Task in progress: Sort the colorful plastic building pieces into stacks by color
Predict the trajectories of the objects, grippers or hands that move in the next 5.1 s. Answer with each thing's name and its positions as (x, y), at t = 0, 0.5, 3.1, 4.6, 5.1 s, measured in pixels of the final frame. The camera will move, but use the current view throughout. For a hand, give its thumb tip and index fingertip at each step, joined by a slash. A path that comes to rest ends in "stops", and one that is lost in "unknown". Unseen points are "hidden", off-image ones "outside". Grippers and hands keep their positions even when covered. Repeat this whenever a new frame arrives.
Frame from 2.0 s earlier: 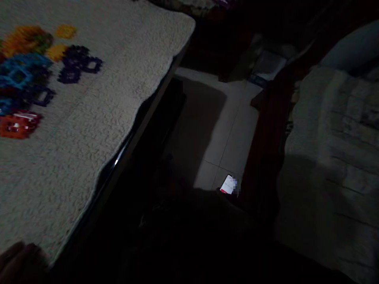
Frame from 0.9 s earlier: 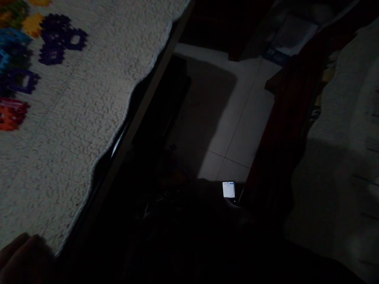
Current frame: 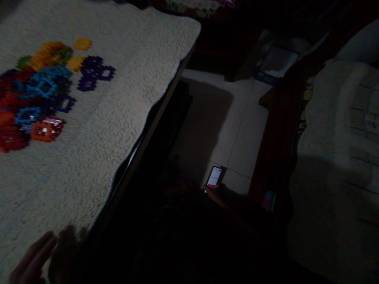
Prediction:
pile of colorful plastic building pieces: (41, 91) (41, 91) (41, 91) outside outside

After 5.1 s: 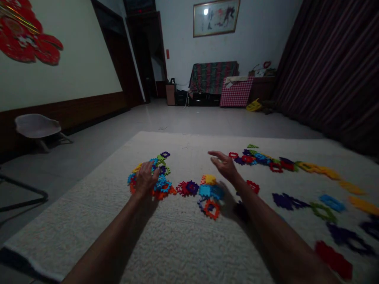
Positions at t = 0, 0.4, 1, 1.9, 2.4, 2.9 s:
left hand: (158, 170)/(156, 163) (284, 258)/(276, 216) (231, 203)/(232, 199) (190, 185)/(190, 176) (201, 185)/(201, 179) (200, 186)/(201, 179)

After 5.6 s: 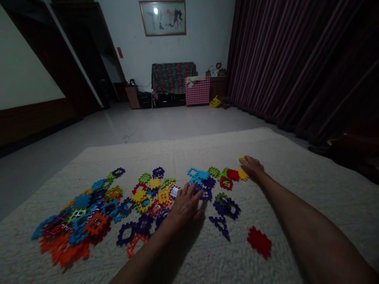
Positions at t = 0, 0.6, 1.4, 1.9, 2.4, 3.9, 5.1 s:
pile of colorful plastic building pieces: (98, 217) (105, 214) (77, 228) (77, 228) (77, 228) (87, 222) (89, 215)
left hand: (201, 211)/(203, 191) (164, 209)/(166, 197) (174, 236)/(172, 212) (215, 233)/(211, 210) (204, 228)/(201, 206) (149, 247)/(154, 233) (77, 277)/(79, 251)
right hand: (241, 157)/(240, 158) (171, 175)/(171, 173) (229, 186)/(228, 179) (212, 209)/(209, 199) (197, 194)/(195, 188) (148, 210)/(147, 197) (131, 165)/(135, 160)

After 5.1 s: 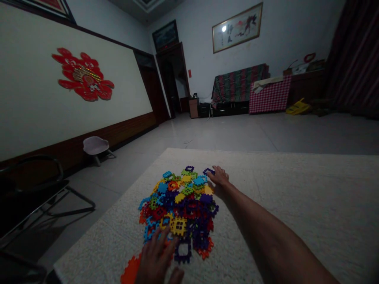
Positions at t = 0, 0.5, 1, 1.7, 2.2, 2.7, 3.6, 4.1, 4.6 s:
pile of colorful plastic building pieces: (178, 209) (178, 214) (174, 210) (169, 210) (168, 215) (171, 207) (171, 200) (170, 204) (168, 206)
left hand: (172, 266)/(175, 241) (164, 251)/(155, 227) (165, 234)/(163, 215) (186, 234)/(189, 220) (142, 212)/(139, 208) (172, 233)/(169, 216) (154, 223)/(151, 213) (137, 206)/(131, 203) (150, 182)/(147, 182)
right hand: (207, 172)/(209, 168) (211, 229)/(206, 200) (200, 209)/(199, 197) (197, 179)/(197, 174) (178, 173)/(181, 169) (199, 190)/(196, 187) (175, 237)/(173, 215) (196, 204)/(200, 188) (189, 190)/(193, 176)

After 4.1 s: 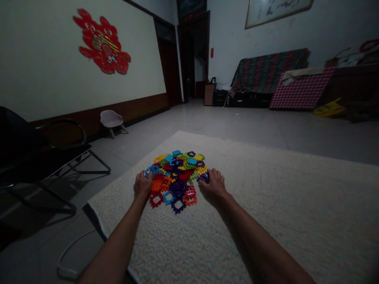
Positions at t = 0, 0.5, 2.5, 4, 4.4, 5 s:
pile of colorful plastic building pieces: (178, 177) (174, 180) (202, 195) (251, 211) (251, 211) (258, 225)
small light blue plastic tile: hidden hidden hidden (178, 153) (199, 152) (199, 152)
left hand: (150, 173)/(145, 170) (162, 157)/(158, 156) (158, 184)/(158, 181) (181, 152)/(175, 150) (209, 161)/(208, 159) (234, 175)/(233, 171)
right hand: (201, 181)/(207, 169) (196, 169)/(202, 159) (175, 254)/(172, 220) (238, 168)/(242, 158) (237, 172)/(234, 165) (286, 195)/(281, 191)

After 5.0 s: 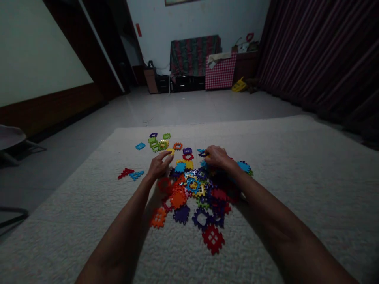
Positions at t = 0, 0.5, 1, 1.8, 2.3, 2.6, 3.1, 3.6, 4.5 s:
pile of colorful plastic building pieces: (195, 188) (205, 180) (198, 179) (198, 179) (198, 179) (200, 182) (198, 183) (197, 186) (198, 180)
small light blue plastic tile: (140, 146) (140, 146) (140, 146) (140, 146) (160, 150) (181, 157) (180, 160) stops
red plastic window piece: (213, 238) (213, 238) (213, 238) (213, 238) (213, 238) (213, 238) (213, 238) (213, 238) (197, 174)
left hand: (170, 157)/(170, 154) (156, 164)/(160, 162) (158, 137)/(152, 135) (178, 146)/(178, 142) (164, 150)/(165, 154) (177, 161)/(176, 156) (173, 214)/(172, 199) (152, 209)/(148, 193) (169, 193)/(170, 185)
right hand: (207, 158)/(205, 156) (166, 222)/(165, 218) (212, 170)/(210, 162) (212, 170)/(210, 162) (212, 169)/(211, 164) (211, 168)/(211, 160) (233, 170)/(235, 162) (212, 211)/(206, 187) (196, 179)/(194, 174)

